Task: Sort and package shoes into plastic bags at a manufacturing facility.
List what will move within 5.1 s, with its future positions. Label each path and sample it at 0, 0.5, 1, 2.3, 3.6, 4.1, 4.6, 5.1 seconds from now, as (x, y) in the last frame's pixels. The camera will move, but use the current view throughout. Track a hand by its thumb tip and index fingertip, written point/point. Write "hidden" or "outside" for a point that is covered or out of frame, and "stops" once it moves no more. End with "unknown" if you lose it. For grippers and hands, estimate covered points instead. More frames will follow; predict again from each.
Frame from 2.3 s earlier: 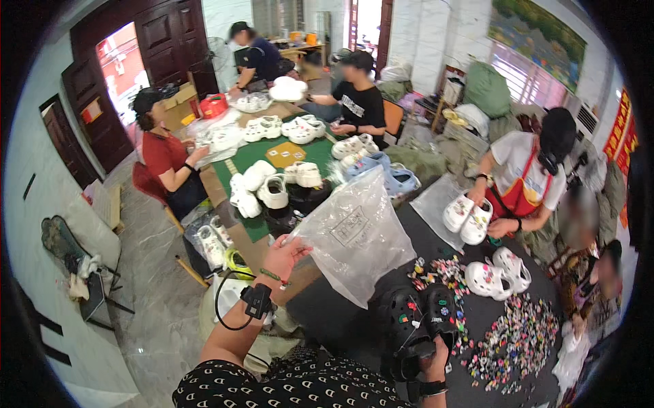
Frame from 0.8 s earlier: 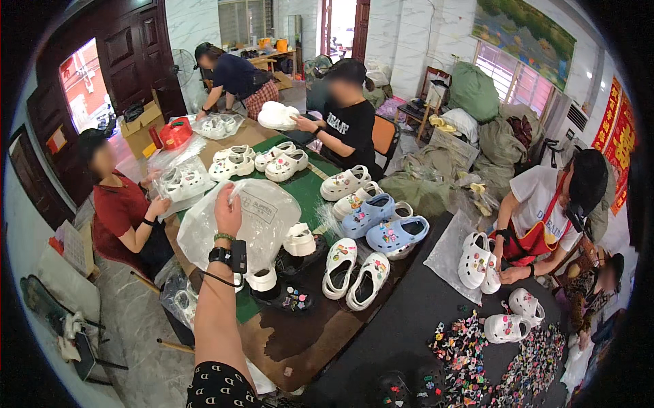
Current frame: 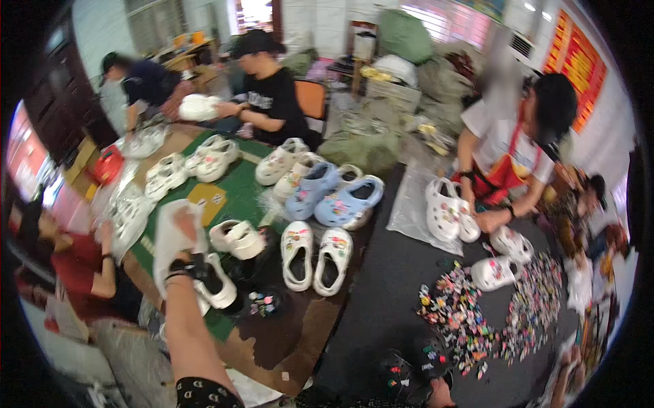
clear empty plastic bag: (179, 240) hidden hidden hidden (204, 281) stops
pair of black clogs: (414, 369) (400, 366) (407, 365) (410, 368) (429, 361) (419, 365) (395, 376) (415, 390)
right hand: (424, 391)/(429, 383) (411, 392)/(415, 376) (412, 388)/(419, 370) (402, 381)/(411, 366) (444, 382)/(448, 364) (429, 400)/(427, 388) outside/(425, 404) (430, 405)/(429, 398)

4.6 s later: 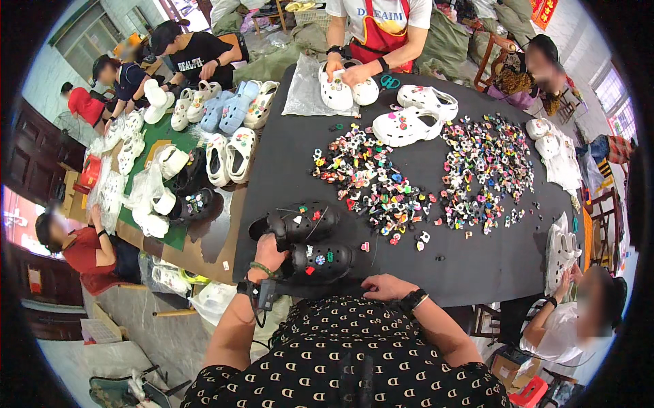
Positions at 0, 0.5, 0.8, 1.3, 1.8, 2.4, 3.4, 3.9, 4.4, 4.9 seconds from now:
pink shoe charm: (365, 246) (365, 246) (365, 246) (365, 246) (365, 246) (365, 246) (370, 249) (371, 251) (368, 246) (325, 249)
left hand: (289, 251)/(284, 236) (317, 241)/(308, 238) (331, 239)/(324, 224) (253, 235)/(251, 231) (223, 234)/(225, 231) (227, 235)/(219, 231) (262, 257)/(259, 258) (262, 250)/(246, 233) (310, 264)/(300, 261) (318, 250)/(302, 265)
right hand: (366, 296)/(364, 286) (370, 288)/(370, 280) (369, 289)/(369, 282) (374, 289)/(375, 282) (373, 286)/(373, 280) (383, 282)/(382, 277) (372, 250)/(373, 246) (372, 252)/(373, 248) (368, 247)/(371, 243) (328, 251)/(330, 246)

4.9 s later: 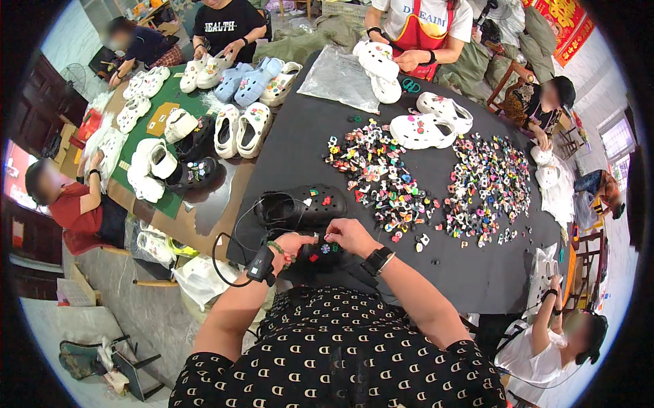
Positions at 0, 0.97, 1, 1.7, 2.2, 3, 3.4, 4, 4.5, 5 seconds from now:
small shoe charm: hidden hidden hidden hidden hidden hidden hidden (416, 222) (382, 204) (323, 211)
left hand: (318, 237)/(300, 251) (318, 247)/(313, 254) (319, 247)/(314, 254) (322, 242)/(313, 248) (323, 242)/(309, 248) (322, 242)/(313, 248) (315, 233)/(301, 241) (293, 214)/(277, 191) (309, 212)/(294, 209) (312, 211)/(303, 214)
right hand: (329, 239)/(331, 234) (327, 243)/(328, 237) (326, 242)/(327, 235) (328, 240)/(329, 233) (329, 242)/(329, 237) (321, 241)/(325, 237) (371, 242)/(372, 238) (407, 234)/(416, 226) (382, 212)/(384, 207) (324, 213)/(326, 208)

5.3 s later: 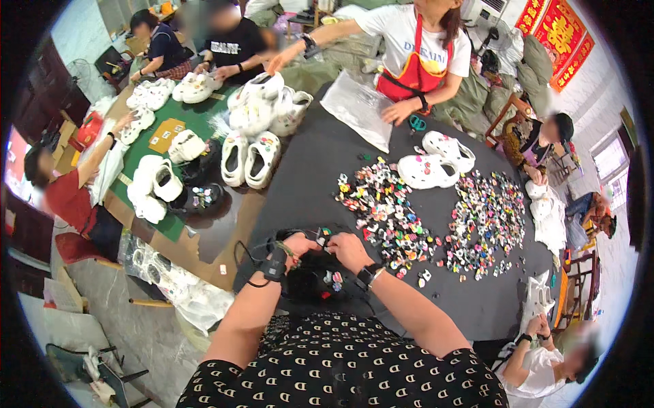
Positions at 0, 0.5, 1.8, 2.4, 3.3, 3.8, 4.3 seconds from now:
pair of black clogs: (315, 265) (322, 269) (325, 271) (324, 263) (313, 270) (246, 176) (227, 126)
small shoe charm: (326, 246) (334, 251) (337, 244) (339, 240) hidden hidden hidden
left hand: (319, 248)/(313, 249) (331, 248)/(317, 250) (330, 255)/(325, 250) (334, 251)/(320, 246) (288, 276)/(285, 268) (230, 205)/(222, 203) (225, 140)/(217, 141)
right hand: (331, 250)/(332, 247) (338, 253)/(338, 250) (337, 257)/(343, 242) (341, 251)/(346, 234) (396, 276)/(396, 273) (378, 286)/(380, 278) (380, 288)/(381, 280)

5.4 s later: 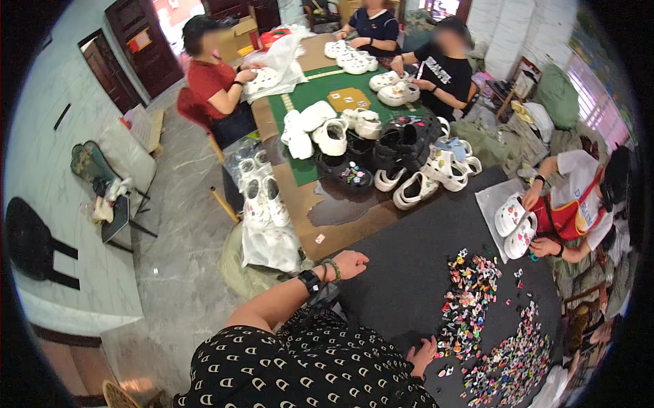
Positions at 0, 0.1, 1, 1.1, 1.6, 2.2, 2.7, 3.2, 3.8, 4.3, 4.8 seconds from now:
bunch of bagged white clogs: (257, 189) (257, 189) (257, 189) (257, 189) (264, 193) (254, 206) (254, 190) (242, 218) (321, 275) (407, 298) (462, 308)
left hand: (365, 267)/(367, 260) (355, 270)/(356, 263) (261, 182)/(253, 172) (270, 183)/(259, 171) (252, 178)/(249, 183) (230, 183)/(218, 188) (244, 177)/(244, 182) (219, 207)/(221, 212) (368, 304)/(364, 294) (439, 342)/(449, 333) (351, 296)/(356, 292)
right hand: (413, 350)/(424, 341) (413, 351)/(424, 341) (355, 266)/(368, 251) (353, 264)/(368, 249) (359, 267)/(373, 252) (361, 275)/(375, 259) (357, 270)/(372, 255) (355, 266)/(369, 252) (350, 320)/(369, 262) (448, 324)/(451, 317) (484, 340)/(494, 330)

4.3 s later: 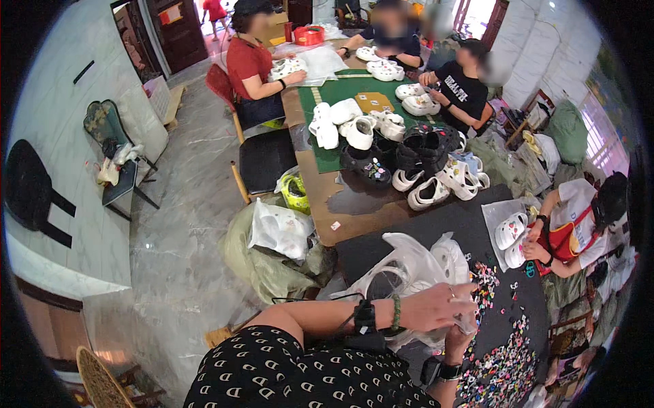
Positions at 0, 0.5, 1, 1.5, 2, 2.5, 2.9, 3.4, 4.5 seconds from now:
bunch of bagged white clogs: (419, 286) (458, 314) (456, 307) (448, 306) (453, 303) (449, 301) (477, 305) (494, 382) (465, 403)
left hand: (453, 323)/(463, 313) (366, 279)/(371, 276) (364, 296)/(365, 295) (349, 289)/(351, 288) (389, 283)/(387, 272) (402, 288)/(389, 291) (424, 305)/(420, 318) (433, 336)/(431, 339) (416, 320)/(414, 322)
right hand: (456, 313)/(458, 308) (477, 345)/(488, 336) (487, 344)/(478, 344) (471, 342)/(466, 341) (460, 329)/(443, 329) (448, 341)/(444, 336) (491, 346)/(490, 331) outside (523, 384)/(524, 376)

